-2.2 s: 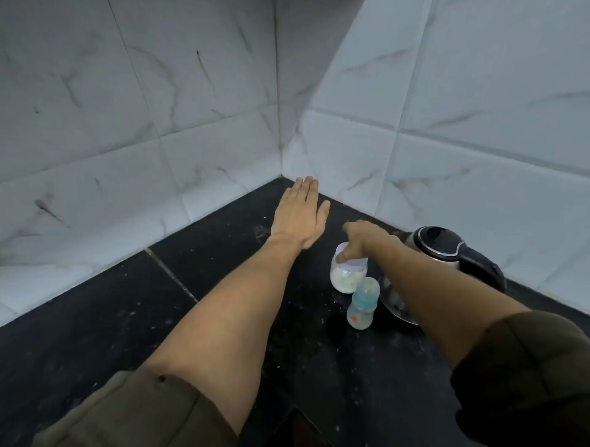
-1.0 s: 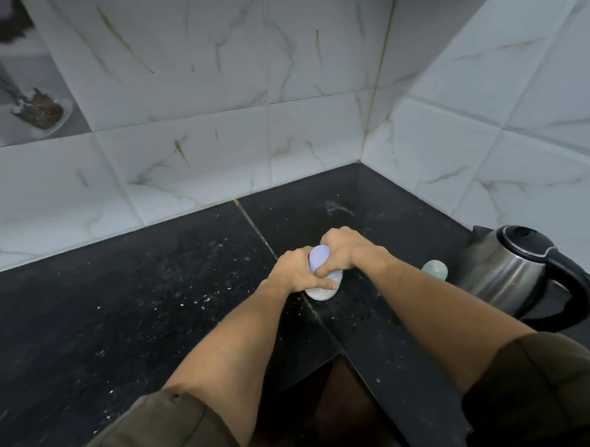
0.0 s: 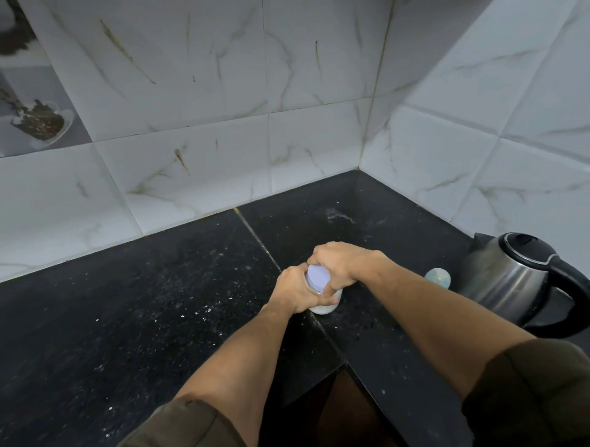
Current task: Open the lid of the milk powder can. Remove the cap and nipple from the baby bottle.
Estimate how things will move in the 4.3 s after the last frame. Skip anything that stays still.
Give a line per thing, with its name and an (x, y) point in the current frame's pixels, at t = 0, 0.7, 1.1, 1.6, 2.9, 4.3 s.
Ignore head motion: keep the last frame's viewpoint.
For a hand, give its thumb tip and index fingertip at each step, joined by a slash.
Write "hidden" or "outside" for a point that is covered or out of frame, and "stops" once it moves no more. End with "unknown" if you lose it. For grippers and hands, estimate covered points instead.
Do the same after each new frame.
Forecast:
lavender jar lid: (319, 277) (321, 274) (328, 254) (328, 249) (325, 263) (325, 263)
clear baby bottle: (419, 308) (419, 308) (419, 308) hidden (421, 305) (398, 321)
clear dome bottle cap: (438, 278) (438, 278) (438, 278) (438, 278) (432, 284) (471, 376)
bottle nipple with teal ring: (428, 291) (428, 291) (428, 291) (428, 291) (428, 291) (407, 302)
left hand: (335, 301)/(316, 276) (334, 303)/(318, 278) (335, 304)/(319, 273) (313, 269)/(289, 246) (435, 313)/(414, 273) (419, 326)/(405, 299)
right hand: (329, 296)/(317, 273) (328, 293)/(328, 273) (334, 272)/(318, 239) (330, 265)/(338, 245) (427, 300)/(425, 278) (476, 389)/(475, 373)

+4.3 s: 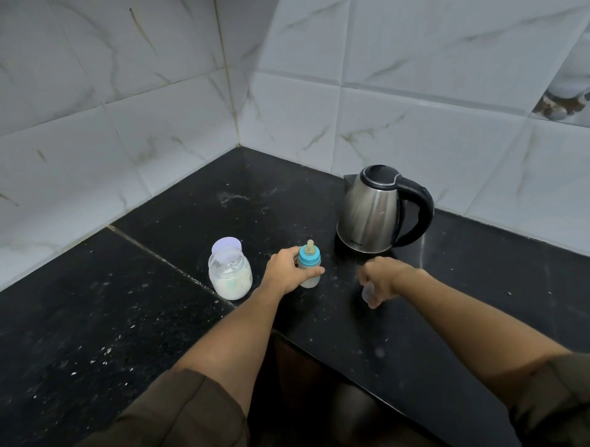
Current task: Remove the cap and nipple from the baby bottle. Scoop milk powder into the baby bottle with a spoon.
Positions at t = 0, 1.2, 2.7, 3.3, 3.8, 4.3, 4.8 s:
clear jar of milk powder: (230, 276) (230, 276) (230, 276) (230, 276) (230, 276) (230, 279) (215, 259)
bottle nipple with teal ring: (310, 254) (304, 254) (341, 260) (345, 304) stops
left hand: (323, 271)/(308, 253) (318, 275)/(308, 263) (321, 280)/(310, 256) (336, 254)/(292, 204) (214, 225)/(201, 209) (240, 291)/(221, 259) (230, 274)/(220, 247)
right hand: (377, 302)/(373, 290) (307, 266)/(305, 253) (345, 271)/(341, 253) (354, 319)/(342, 292) (262, 222)/(258, 228) (233, 254)/(230, 263) (232, 254)/(235, 258)

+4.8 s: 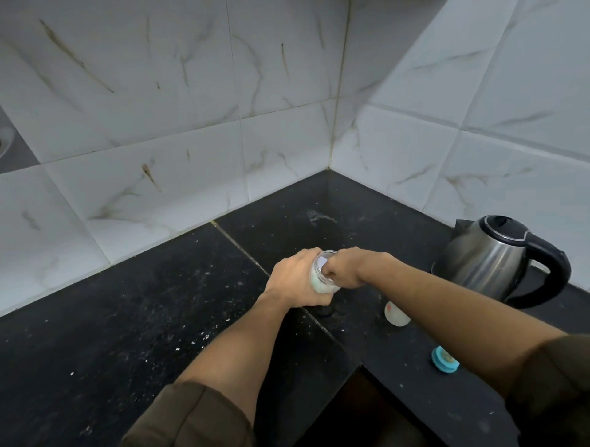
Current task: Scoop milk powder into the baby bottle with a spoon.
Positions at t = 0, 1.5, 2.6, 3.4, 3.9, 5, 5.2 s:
clear jar of milk powder: (322, 276) (328, 253) (325, 243) (326, 245) (324, 272) (323, 285) (323, 285)
small pale green scoop: hidden hidden (333, 239) (337, 238) (340, 252) (420, 262) (427, 279)
left hand: (334, 295)/(326, 265) (338, 273)/(330, 239) (335, 261)/(321, 234) (337, 264)/(321, 237) (339, 284)/(312, 258) (430, 307)/(380, 257) (426, 320)/(388, 278)
right hand: (336, 275)/(334, 279) (342, 250)/(339, 253) (348, 235)/(345, 232) (353, 238)/(351, 235) (358, 253)/(357, 253) (441, 272)/(441, 271) (445, 284)/(447, 283)

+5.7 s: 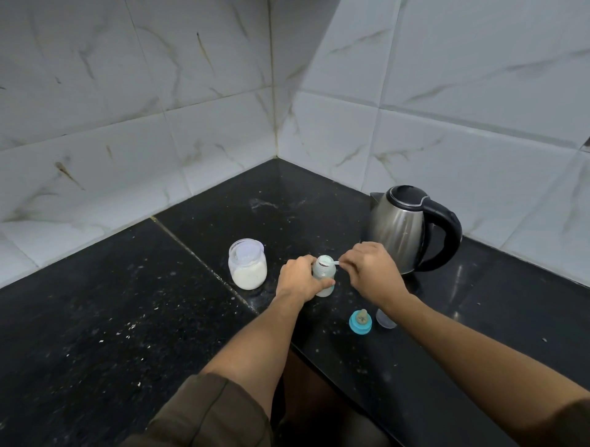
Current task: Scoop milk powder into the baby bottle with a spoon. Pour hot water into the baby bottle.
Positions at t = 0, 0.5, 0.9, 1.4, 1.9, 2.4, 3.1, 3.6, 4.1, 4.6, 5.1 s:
clear baby bottle: (324, 278) (324, 278) (323, 276) (322, 280) (322, 280) (322, 280) (322, 280) (322, 280) (322, 280) (323, 276) (323, 256)
small pale green scoop: (332, 262) (331, 261) (337, 237) (273, 224) hidden hidden hidden hidden hidden hidden hidden
steel electric kettle: (401, 229) (401, 229) (401, 229) (401, 229) (401, 229) (401, 229) (401, 229) (400, 233) (400, 234) (384, 240) (391, 237)
left hand: (332, 281)/(315, 266) (332, 282)/(315, 265) (339, 283)/(310, 254) (242, 197)/(233, 196) (224, 210)/(223, 218) (230, 204)/(228, 212) (354, 207)/(351, 194) (375, 215)/(369, 205) (344, 223)/(328, 221) (330, 287)/(322, 265) (329, 263)/(319, 248)
right hand: (345, 263)/(344, 263) (354, 265)/(350, 268) (353, 241)/(351, 242) (290, 217)/(284, 219) (248, 243)/(247, 248) (246, 241)/(251, 241) (401, 182)/(397, 180) (426, 200)/(443, 227) (416, 199)/(442, 221) (377, 195)/(411, 205) (359, 196)/(392, 199)

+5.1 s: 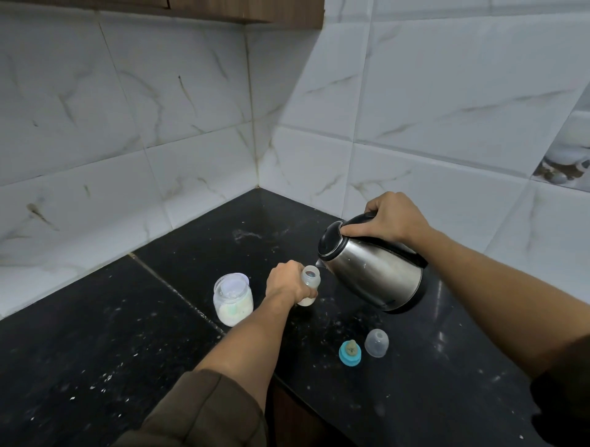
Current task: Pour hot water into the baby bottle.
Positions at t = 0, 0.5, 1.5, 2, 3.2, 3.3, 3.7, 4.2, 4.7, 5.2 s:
steel electric kettle: (373, 266) (369, 262) (367, 259) (368, 257) (372, 256) stops
left hand: (316, 294)/(305, 279) (312, 287)/(301, 274) (312, 290)/(302, 275) (313, 288)/(302, 272) (317, 288)/(307, 271) stops
right hand: (341, 229)/(372, 231) (330, 228)/(365, 224) (323, 234)/(355, 224) (323, 232)/(353, 221) (328, 231)/(360, 220) stops

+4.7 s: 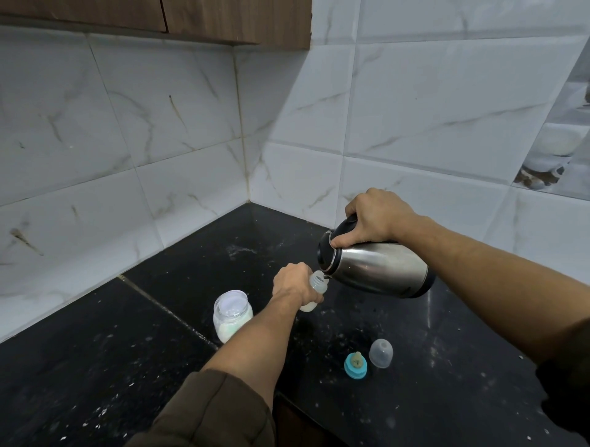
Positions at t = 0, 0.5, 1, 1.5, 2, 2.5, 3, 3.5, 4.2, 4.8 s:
left hand: (322, 298)/(311, 282) (322, 300)/(311, 282) (323, 298)/(312, 281) (324, 298)/(312, 283) (324, 297)/(312, 282) (326, 297)/(313, 283) (326, 297)/(314, 283) (327, 295)/(316, 280) (330, 292)/(318, 279) (327, 286)/(316, 274)
right hand: (333, 243)/(362, 230) (332, 243)/(364, 229) (332, 243)/(364, 228) (332, 243)/(366, 226) (332, 242)/(363, 227) (333, 243)/(365, 226) (333, 243)/(365, 227) (335, 242)/(366, 224) (342, 231)/(376, 219) (395, 226)/(412, 245)

